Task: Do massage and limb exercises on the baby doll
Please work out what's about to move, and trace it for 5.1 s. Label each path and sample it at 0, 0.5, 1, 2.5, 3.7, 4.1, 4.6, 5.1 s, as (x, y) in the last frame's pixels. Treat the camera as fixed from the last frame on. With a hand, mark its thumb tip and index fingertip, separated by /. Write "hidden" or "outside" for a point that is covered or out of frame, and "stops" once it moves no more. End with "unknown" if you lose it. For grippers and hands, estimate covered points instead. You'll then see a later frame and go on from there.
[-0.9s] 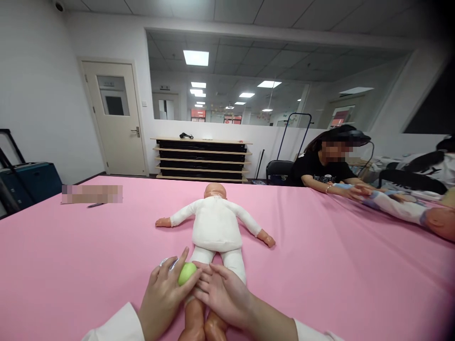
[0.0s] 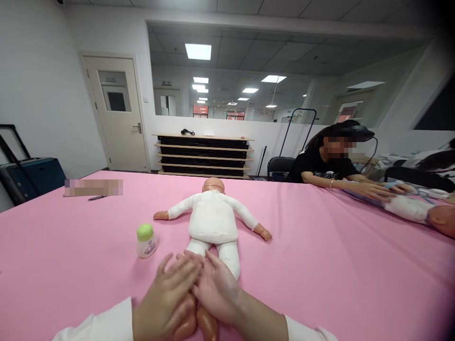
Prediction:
left hand: (190, 290)/(202, 264) (229, 312)/(239, 262) (224, 247)/(228, 231) (199, 208)/(199, 201) (201, 210)/(205, 198) (197, 205)/(199, 199) (200, 205)/(200, 199) (207, 208)/(212, 200)
right hand: (205, 245)/(187, 250) (229, 240)/(195, 238) (222, 227)/(221, 217) (238, 213)/(239, 205) (232, 210)/(230, 200) (237, 212)/(240, 204) (236, 212)/(236, 203) (226, 211)/(222, 204)

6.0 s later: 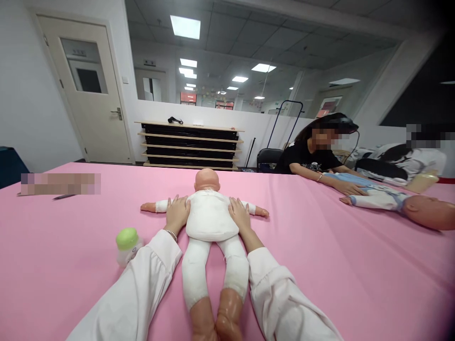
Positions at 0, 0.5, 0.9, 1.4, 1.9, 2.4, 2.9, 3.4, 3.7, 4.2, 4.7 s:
left hand: (190, 202)/(189, 197) (177, 201)/(171, 192) (202, 235)/(207, 216) (197, 276)/(208, 258) (205, 291)/(216, 266) (207, 305)/(221, 298) (206, 300)/(219, 296) (198, 263)/(208, 252) (197, 269)/(207, 258) (200, 281)/(210, 275) (201, 284)/(213, 277)
right hand: (231, 206)/(230, 198) (247, 207)/(251, 200) (224, 230)/(221, 212) (224, 270)/(215, 251) (227, 274)/(213, 258) (232, 275)/(216, 273) (237, 315)/(214, 299) (229, 259)/(218, 251) (225, 287)/(213, 276) (230, 285)/(212, 281) (233, 298)/(214, 289)

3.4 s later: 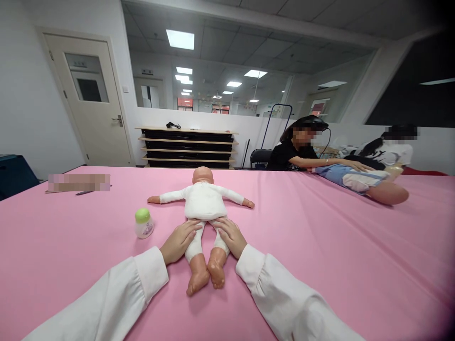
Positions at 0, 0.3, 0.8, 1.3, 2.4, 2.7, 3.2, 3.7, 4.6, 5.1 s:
left hand: (196, 231)/(203, 226) (195, 236)/(203, 231) (198, 241)/(205, 240) (198, 241)/(207, 239) (199, 237)/(208, 236) (200, 254)/(206, 259) (197, 254)/(206, 255) (193, 230)/(200, 225) (194, 242)/(203, 238) (193, 238)/(201, 232)
right hand: (218, 228)/(211, 226) (215, 245)/(208, 242) (218, 241)/(206, 244) (219, 247)/(207, 246) (216, 240)/(208, 233) (213, 257)/(202, 259) (213, 251)/(200, 258) (216, 230)/(208, 231) (213, 248)/(203, 245) (213, 239)/(205, 235)

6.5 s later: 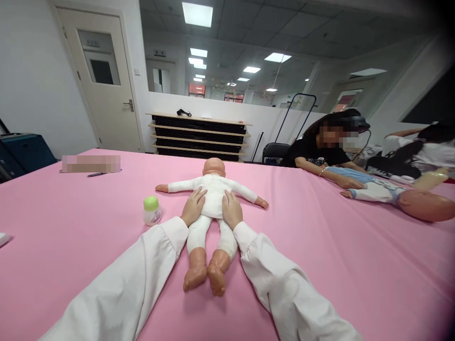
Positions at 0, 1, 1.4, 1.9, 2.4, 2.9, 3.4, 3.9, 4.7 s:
left hand: (204, 198)/(207, 191) (201, 198)/(206, 193) (202, 198)/(207, 191) (204, 198)/(209, 191) (206, 201)/(213, 197) (206, 205)/(209, 205) (206, 207)/(215, 201) (210, 207)/(216, 197) (206, 207)/(212, 204)
right hand: (224, 197)/(225, 191) (204, 216)/(206, 197) (208, 208)/(207, 198) (206, 210)/(208, 193) (214, 206)/(209, 200) (215, 205)/(210, 201) (216, 202)/(214, 205) (215, 205)/(211, 195) (212, 210)/(207, 202)

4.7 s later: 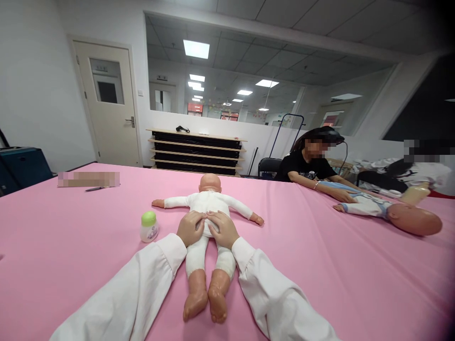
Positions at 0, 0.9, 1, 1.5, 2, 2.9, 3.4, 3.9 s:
right hand: (208, 224)/(204, 216) (213, 221)/(207, 212) (213, 220)/(209, 207) (209, 218)/(204, 210) (209, 222)/(202, 215) (212, 219)/(206, 216) (213, 216)/(210, 223) (209, 217)/(205, 216)

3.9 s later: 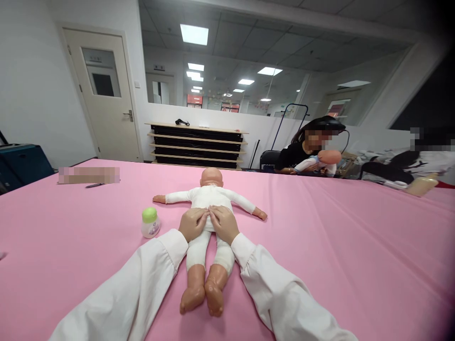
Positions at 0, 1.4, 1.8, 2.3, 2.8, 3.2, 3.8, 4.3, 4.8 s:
left hand: (206, 213)/(211, 215) (203, 196)/(205, 188) (193, 201)/(194, 193) (182, 206)/(182, 195) (188, 198)/(189, 186) (187, 203)/(191, 193) (181, 199)/(181, 186) (190, 201)/(191, 191) (181, 200)/(181, 187)
right hand: (211, 212)/(207, 211) (215, 203)/(211, 193) (231, 204)/(231, 197) (246, 214)/(247, 202) (234, 203)/(234, 192) (236, 207)/(236, 196) (238, 203)/(239, 190) (233, 204)/(232, 195) (241, 204)/(242, 189)

